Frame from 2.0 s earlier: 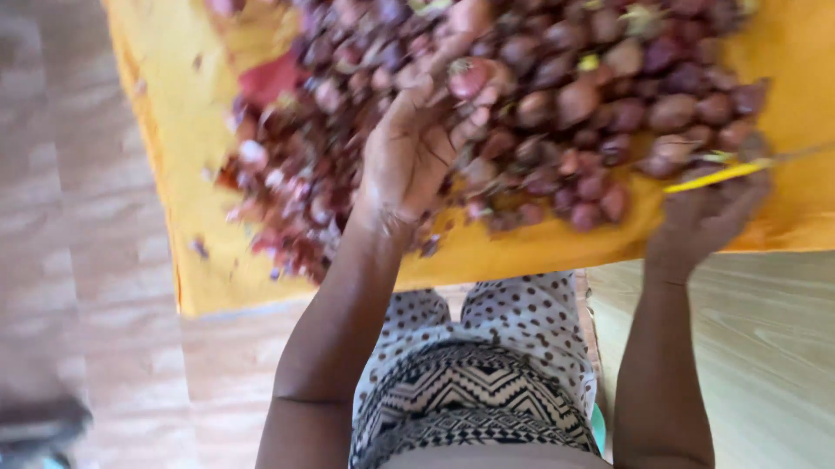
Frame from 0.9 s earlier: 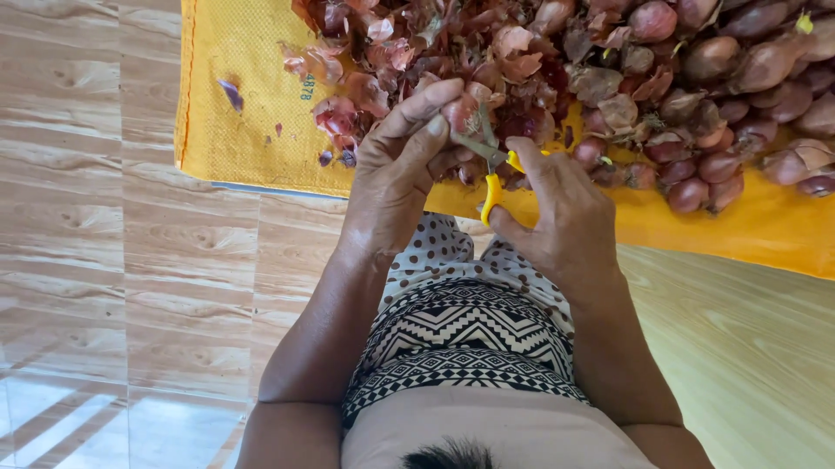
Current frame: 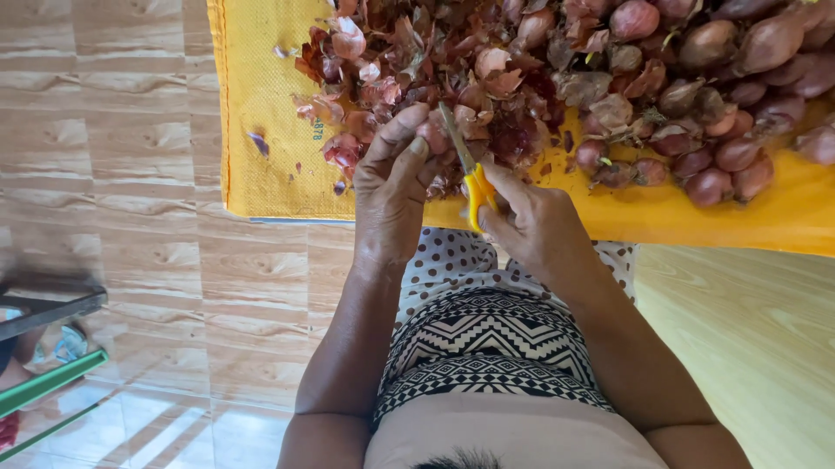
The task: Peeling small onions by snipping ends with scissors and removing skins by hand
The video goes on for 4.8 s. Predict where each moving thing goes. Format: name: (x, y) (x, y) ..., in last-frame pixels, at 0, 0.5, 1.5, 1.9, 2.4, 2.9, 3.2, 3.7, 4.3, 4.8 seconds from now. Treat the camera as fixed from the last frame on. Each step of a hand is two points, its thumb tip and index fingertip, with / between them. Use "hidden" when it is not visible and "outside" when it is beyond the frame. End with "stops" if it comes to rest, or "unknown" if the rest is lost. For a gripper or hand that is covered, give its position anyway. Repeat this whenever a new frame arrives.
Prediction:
yellow-handled scissors: (471, 171) (468, 158) (468, 164) (459, 168) (458, 170) (464, 176) (459, 174) (521, 140) (473, 171) (473, 170)
small round red onion: (436, 134) (432, 132) (428, 137) (424, 128) (422, 134) (418, 142) (422, 144) (424, 124) (433, 110) (440, 123)
left hand: (419, 143)/(420, 109) (403, 128)/(431, 99) (393, 102)/(444, 128) (376, 99)/(445, 118) (407, 112)/(439, 122) (390, 99)/(436, 128) (395, 98)/(445, 130) (386, 97)/(430, 102) (417, 123)/(425, 78) (446, 148)/(431, 110)
right hand: (476, 218)/(479, 163) (467, 209)/(487, 145) (474, 200)/(485, 152) (463, 209)/(476, 157) (456, 211)/(483, 155) (474, 222)/(473, 172) (469, 217)/(479, 162) (492, 205)/(496, 164) (475, 217)/(492, 161) (472, 221)/(486, 159)

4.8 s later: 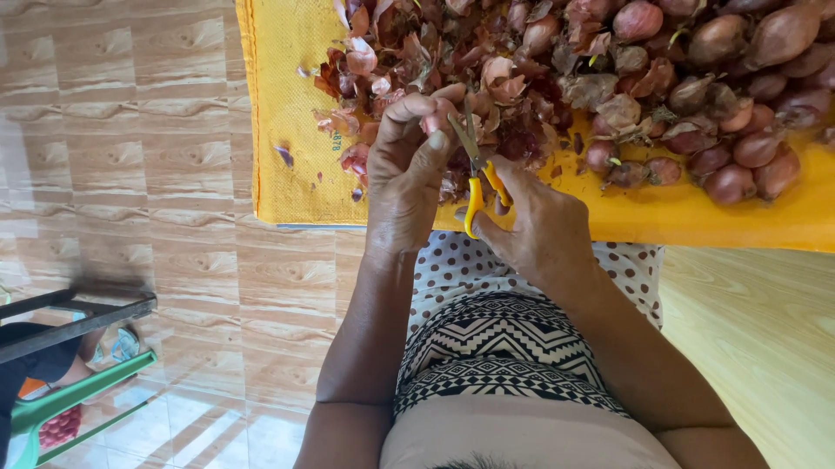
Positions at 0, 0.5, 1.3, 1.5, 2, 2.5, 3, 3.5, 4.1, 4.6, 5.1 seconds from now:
yellow-handled scissors: (478, 165) (477, 177) (478, 171) (479, 168) (488, 162) (500, 158) (523, 154) (572, 275) (649, 241) (652, 238) (630, 209)
small round red onion: (438, 120) (448, 123) (452, 123) (456, 119) (468, 114) (461, 109) (459, 110) outside hidden hidden hidden
left hand: (445, 144)/(429, 108) (462, 157)/(447, 128) (464, 144)/(454, 134) (469, 139)/(460, 128) (481, 135)/(472, 124) (464, 125)/(453, 102) (445, 113)/(445, 84) outside outside (537, 44)/(528, 11) (461, 19)/outside
right hand: (478, 215)/(490, 154) (470, 230)/(460, 203) (478, 221)/(458, 203) (477, 220)/(457, 200) (485, 214)/(467, 195) (487, 212)/(474, 190) (503, 207)/(500, 176) (581, 321)/(589, 266) (616, 286)/(644, 244) (634, 288)/(655, 230) (616, 267)/(638, 205)

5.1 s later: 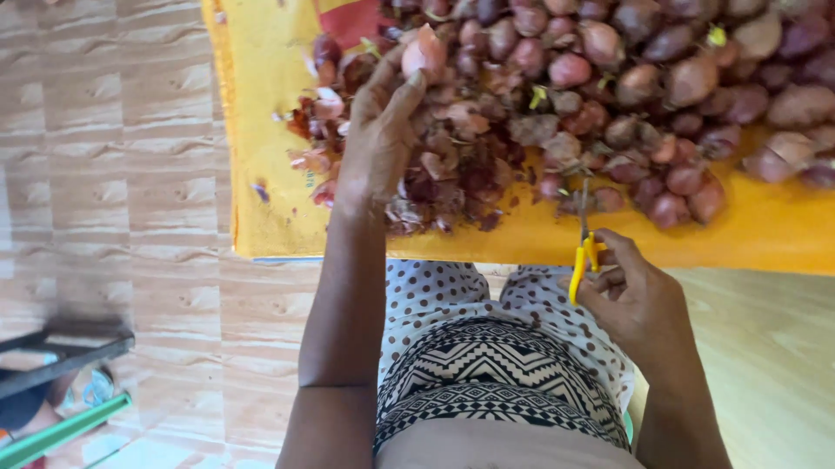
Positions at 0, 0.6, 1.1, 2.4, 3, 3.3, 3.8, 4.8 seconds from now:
yellow-handled scissors: (584, 240) (424, 181) (419, 181) (448, 181) (443, 184) (430, 187) (436, 197) (439, 191)
oval pink onion: (423, 55) (332, 137) (359, 155) (370, 157) (365, 155) (367, 155) (371, 154) (388, 165)
left hand: (419, 78)/(424, 40) (351, 166)/(311, 120) (385, 179)/(346, 130) (377, 184)/(354, 131) (375, 186)/(343, 129) (378, 187)/(350, 128) (368, 182)/(357, 117) (372, 182)/(393, 124)
right hand: (576, 294)/(592, 236) (437, 233)/(437, 172) (436, 216)/(428, 168) (456, 226)/(455, 174) (452, 227)/(448, 178) (446, 228)/(441, 177) (442, 248)/(434, 208) (463, 219)/(453, 174)

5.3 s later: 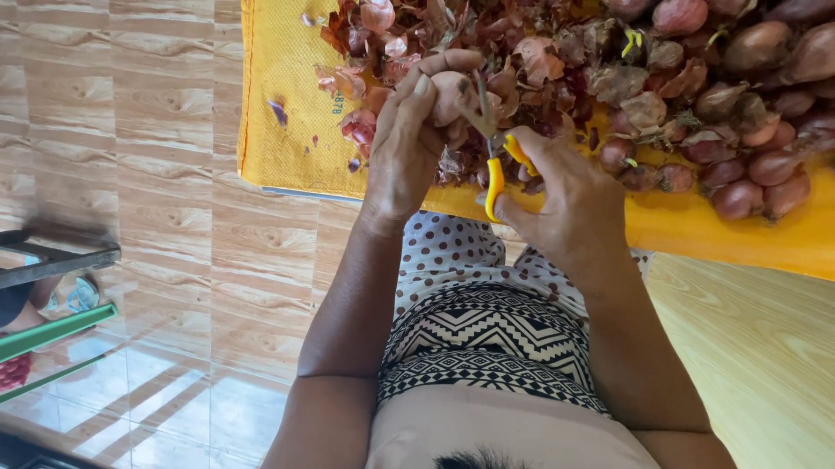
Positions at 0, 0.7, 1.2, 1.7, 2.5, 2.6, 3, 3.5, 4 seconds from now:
yellow-handled scissors: (494, 139) (482, 148) (520, 126) (537, 168) (480, 173) (472, 154) (452, 169) (467, 154) (472, 147)
oval pink onion: (449, 98) (449, 102) (433, 84) (393, 94) (397, 82) (401, 83) (417, 90) (418, 82) (426, 82)
left hand: (428, 85)/(474, 62) (430, 84)/(458, 83) (388, 65)/(459, 61) (362, 65)/(416, 86) (357, 63)/(420, 55) (362, 65)/(425, 58) (380, 73)/(436, 56) (378, 71)/(430, 44) (383, 70)/(436, 42)
right hand: (502, 190)/(516, 130) (484, 209)/(482, 155) (504, 189)/(516, 131) (537, 219)/(544, 160) (497, 220)/(509, 162) (492, 196)/(500, 143) (478, 194)/(471, 149) (484, 185)/(485, 139) (488, 180)/(496, 131)

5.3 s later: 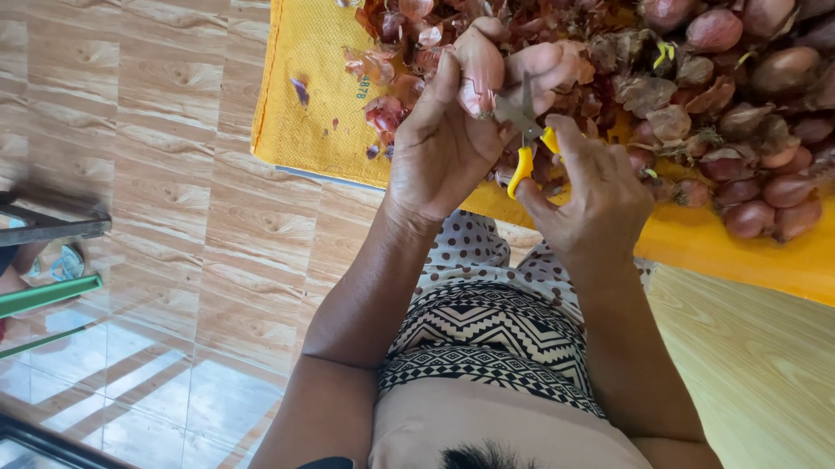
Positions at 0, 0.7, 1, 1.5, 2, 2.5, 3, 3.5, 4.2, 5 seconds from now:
yellow-handled scissors: (530, 132) (519, 136) (525, 136) (542, 130) (553, 130) (578, 120) (562, 121) (547, 132) (544, 144) (571, 127)
oval pink onion: (479, 74) (464, 67) (481, 67) (499, 72) (509, 80) (506, 87) (502, 87) (503, 87) (504, 79) (530, 79)
left hand: (440, 56)/(492, 33) (430, 54)/(467, 29) (445, 65)/(493, 50) (477, 83)/(487, 39) (510, 109)/(502, 44) (509, 123)/(500, 57) (511, 123)/(496, 59) (513, 119)/(506, 59) (520, 108)/(505, 68) (521, 113)/(513, 71)
right hand: (528, 169)/(553, 119) (524, 182)/(540, 126) (528, 181)/(546, 127) (544, 178)/(570, 118) (551, 174)/(579, 114) (556, 168)/(584, 117) (559, 165)/(584, 116) (547, 176)/(573, 109) (513, 202)/(551, 139) (544, 178)/(570, 125)

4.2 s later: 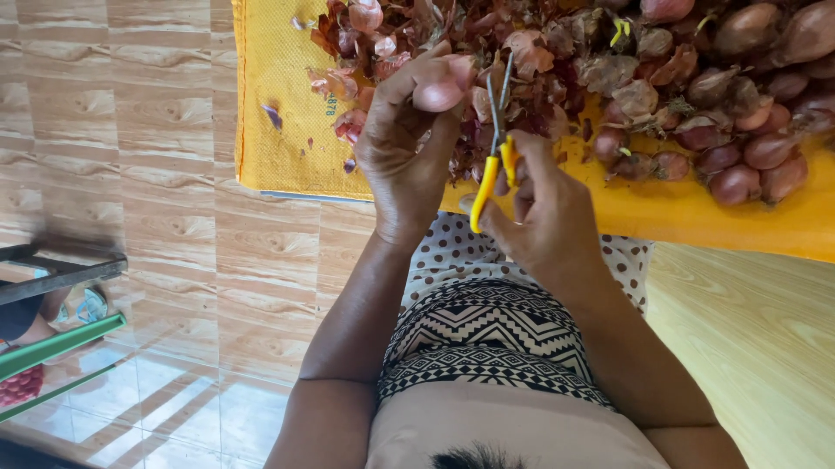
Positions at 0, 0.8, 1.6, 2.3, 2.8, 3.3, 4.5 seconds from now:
yellow-handled scissors: (500, 141) (525, 121) (502, 130) (508, 134) (513, 128) (524, 123) (496, 169)
oval pink onion: (442, 85) (465, 82) (457, 77) (458, 79) (467, 82) (472, 89) (420, 130)
left hand: (466, 109)/(438, 74) (463, 116)/(446, 76) (462, 115)/(442, 78) (462, 115)/(439, 74) (472, 124)/(449, 86) (464, 124)/(450, 75) (396, 71)/(448, 121)
right hand: (478, 201)/(506, 134) (508, 174)/(523, 118) (505, 181)/(521, 122) (517, 175)/(526, 124) (517, 173)/(532, 120) (531, 151)/(544, 112) (523, 189)/(519, 138)

